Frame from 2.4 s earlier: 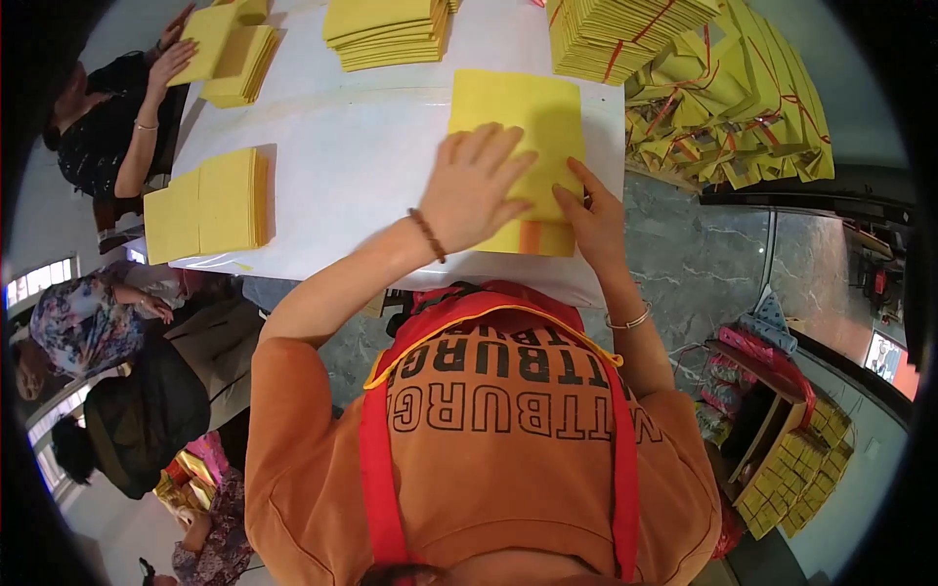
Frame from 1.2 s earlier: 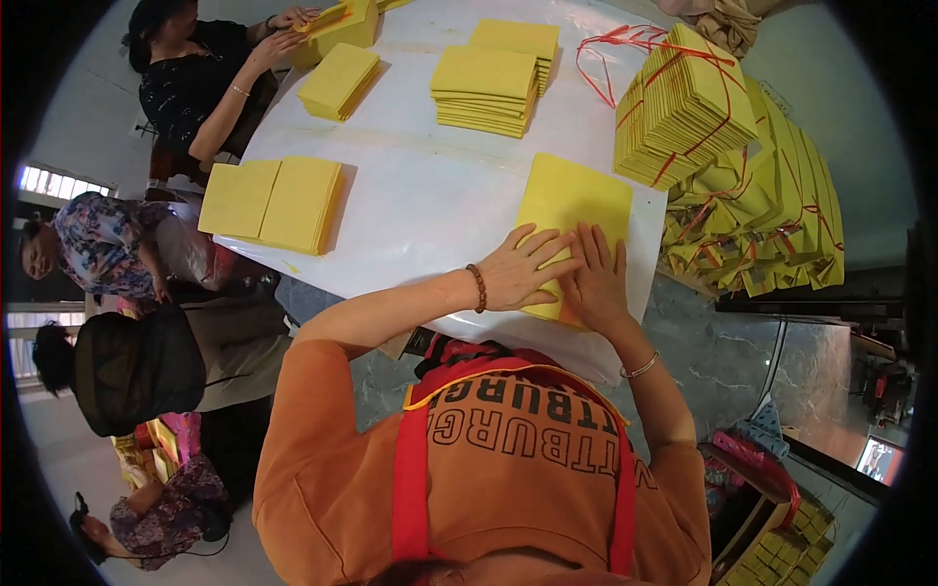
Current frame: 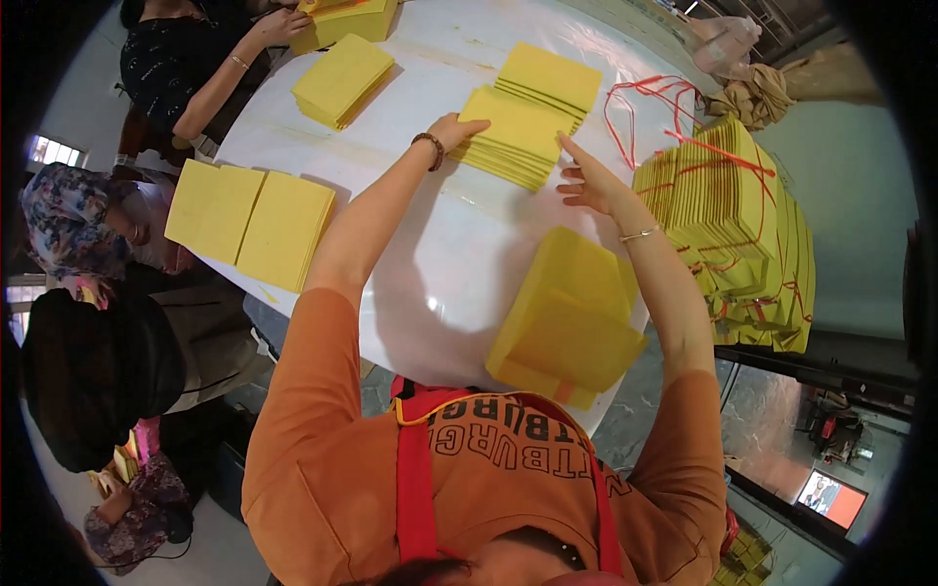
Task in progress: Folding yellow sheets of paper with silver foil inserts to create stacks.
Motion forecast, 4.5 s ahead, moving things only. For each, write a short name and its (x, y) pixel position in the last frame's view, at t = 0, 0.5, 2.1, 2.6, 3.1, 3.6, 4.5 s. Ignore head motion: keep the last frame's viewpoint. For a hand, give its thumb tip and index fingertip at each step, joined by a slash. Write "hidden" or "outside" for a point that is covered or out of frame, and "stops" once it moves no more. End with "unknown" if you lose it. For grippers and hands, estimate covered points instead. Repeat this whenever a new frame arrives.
stack of folded yellow papers: (511, 135) (508, 140) (566, 102) (588, 92) (583, 103) (581, 110) (574, 114)
left hand: (484, 123)/(459, 124) (485, 137)/(465, 135) (487, 100)/(472, 47) (522, 77)/(516, 38) (515, 78)/(505, 51) (536, 72)/(507, 56) (556, 90)/(507, 67)
right hand: (561, 137)/(557, 161) (534, 158)/(531, 168) (615, 120)/(580, 110) (634, 117)/(590, 98) (626, 127)/(584, 111) (625, 124)/(580, 107) (624, 132)/(578, 119)

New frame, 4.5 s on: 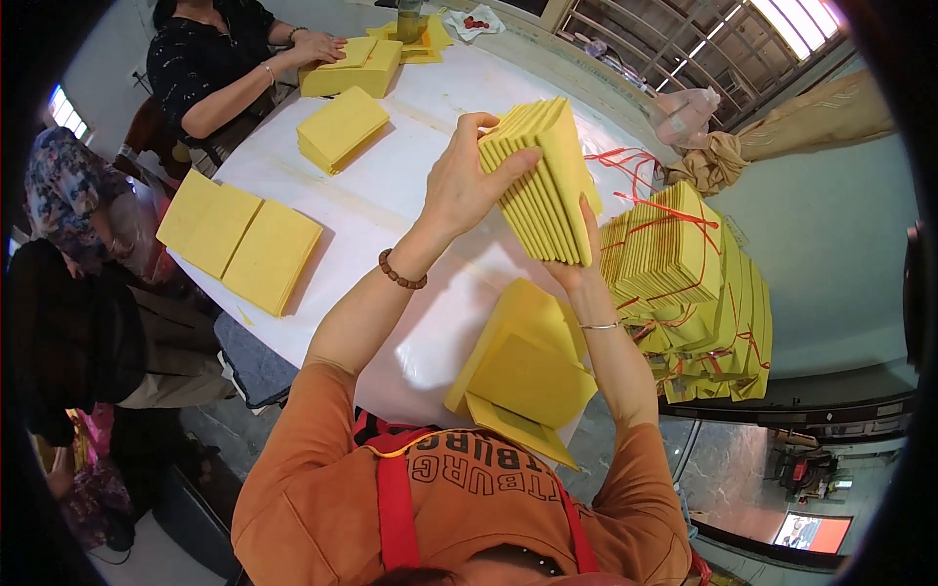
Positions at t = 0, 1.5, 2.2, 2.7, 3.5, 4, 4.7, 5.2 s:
yellow paper sheet with silver foil: (529, 391) (529, 391) (529, 391) (524, 390) (524, 370) (547, 368) (534, 360) (523, 371)
stack of folded yellow papers: (542, 176) (494, 183) (498, 193) stops
left hand: (530, 154)/(493, 132) (466, 170)/(452, 167) (458, 218)/(445, 180) (472, 408)/(474, 326) (490, 396)/(518, 388) (502, 373)/(534, 355) (507, 348)/(506, 309) (533, 379)/(556, 337)
right hand: (584, 195)/(547, 183) (534, 175)/(518, 185) (656, 342)/(652, 322) (541, 425)/(593, 388) (551, 393)/(582, 378) (571, 396)/(579, 373) (556, 380)/(571, 357) (537, 385)/(559, 358)

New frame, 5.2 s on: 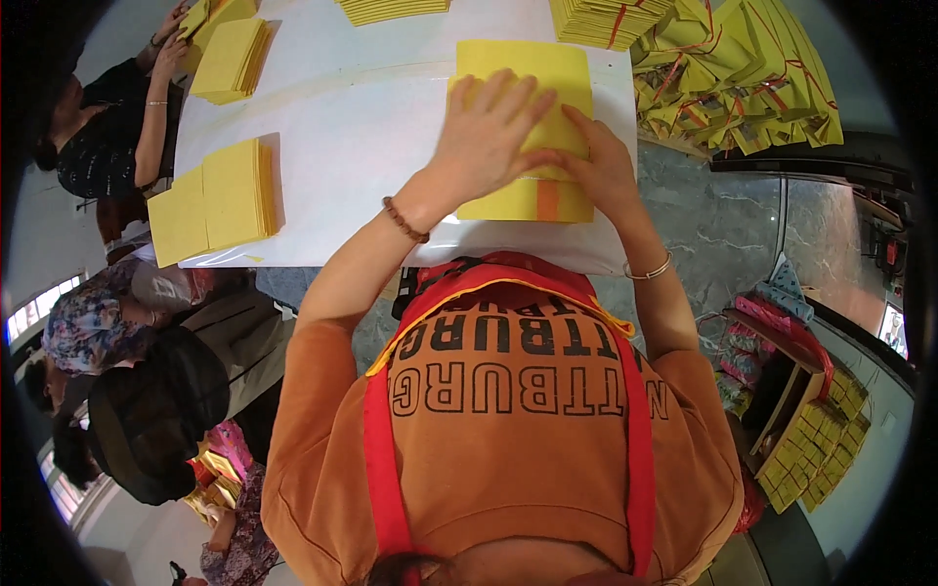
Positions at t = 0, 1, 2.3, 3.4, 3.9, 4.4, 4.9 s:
yellow paper sheet with silver foil: (522, 141) (515, 124) (385, 46) stops
left hand: (539, 145)/(537, 83) (514, 165)/(525, 119) (398, 76)/(409, 49) (509, 201)/(528, 166) (505, 193)/(506, 187) (502, 184)/(498, 182) (496, 173)/(495, 176)
right hand: (552, 152)/(566, 110) (513, 157)/(511, 109) (556, 172)/(552, 144) (557, 156)/(554, 138) (597, 131)/(567, 142) stops

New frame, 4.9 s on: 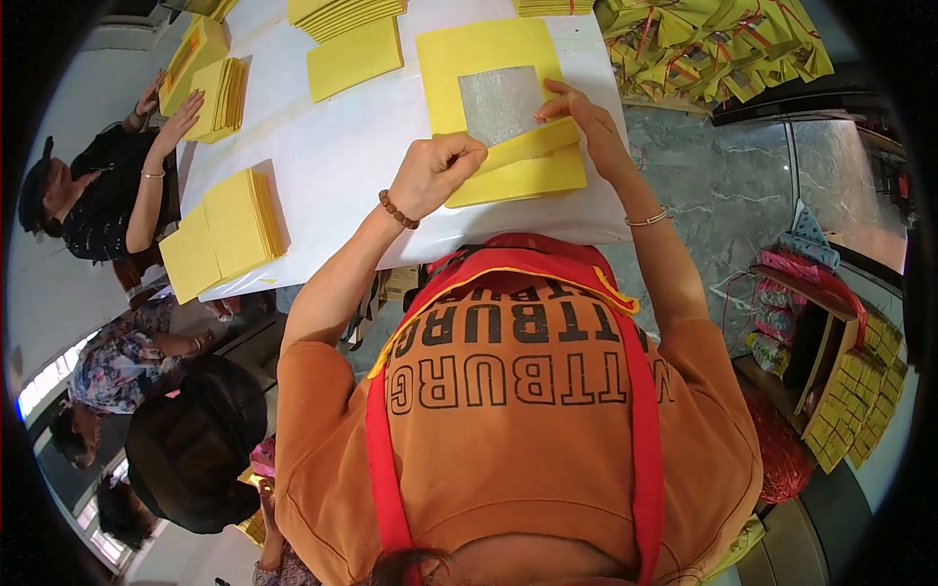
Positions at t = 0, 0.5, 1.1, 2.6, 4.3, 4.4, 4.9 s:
yellow paper sheet with silver foil: (495, 97) (499, 102) (497, 103) (495, 95) (507, 116) (508, 122) (514, 119)
left hand: (478, 158)/(479, 162) (485, 174)/(487, 171) (495, 195)/(510, 175) (486, 175)/(496, 166) (440, 173)/(468, 149) (442, 181)/(468, 157) (459, 160)/(461, 151)
right hand: (572, 97)/(542, 115) (571, 97)/(542, 118) (568, 95)/(540, 113) (572, 102)/(540, 107) (569, 150)/(556, 138) (572, 156)/(558, 145) (571, 163)/(566, 149)

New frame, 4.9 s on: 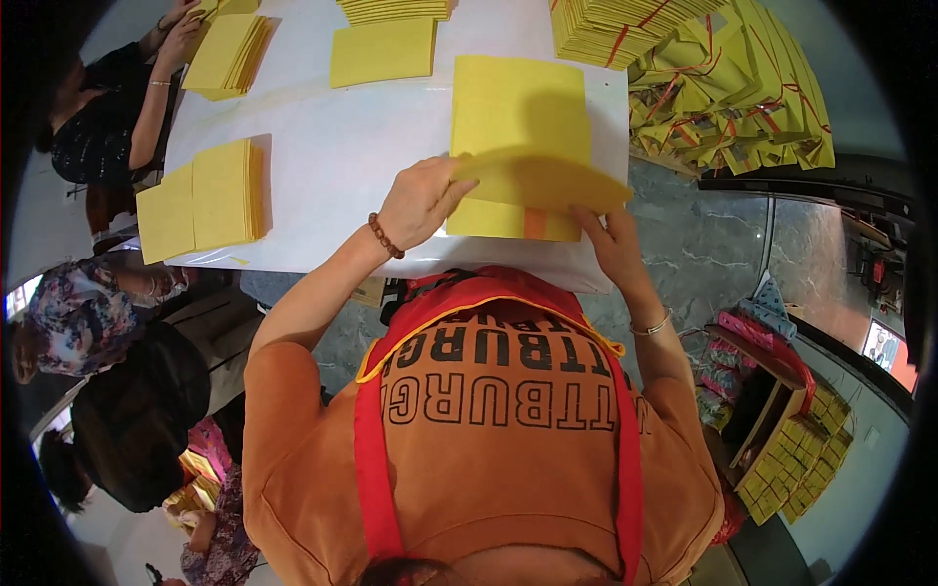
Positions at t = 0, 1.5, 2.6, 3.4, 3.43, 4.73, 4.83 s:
yellow paper sheet with silver foil: (531, 158) (523, 155) (513, 150) (381, 42) (380, 45) stops
left hand: (470, 187)/(473, 177) (523, 189)/(543, 145) (494, 205)/(523, 158) (373, 64)/(395, 32) (369, 61)/(392, 32) (417, 74)/(439, 49) (470, 138)/(489, 111)
right hand: (573, 213)/(572, 198) (535, 170)/(563, 131) (506, 169)/(513, 122) (570, 167)/(566, 129) (556, 173)/(552, 135) (548, 186)/(549, 171) (547, 188)/(549, 174)

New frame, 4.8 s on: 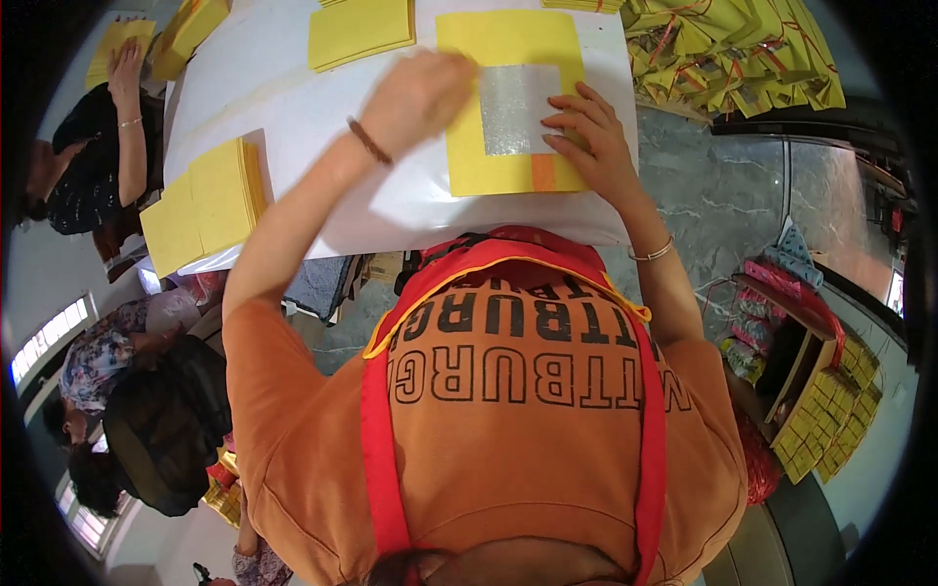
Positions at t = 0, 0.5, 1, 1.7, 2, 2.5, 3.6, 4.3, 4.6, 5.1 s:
left hand: (462, 99)/(478, 68) (508, 184)/(508, 170) (502, 164)/(497, 164) (499, 154)/(498, 160) (498, 143)/(500, 136) (454, 145)/(482, 131) (466, 122)/(462, 120) (459, 115)/(447, 116) (547, 146)/(547, 91) (507, 129)/(514, 85)
right hand: (552, 140)/(552, 125) (575, 125)/(555, 141) (587, 117)/(554, 139) (596, 117)/(550, 129) (552, 144)/(543, 124) (576, 142)/(559, 127) (563, 118)/(566, 89) (561, 114)/(567, 87) (560, 114)/(566, 87) (503, 136)/(519, 81)

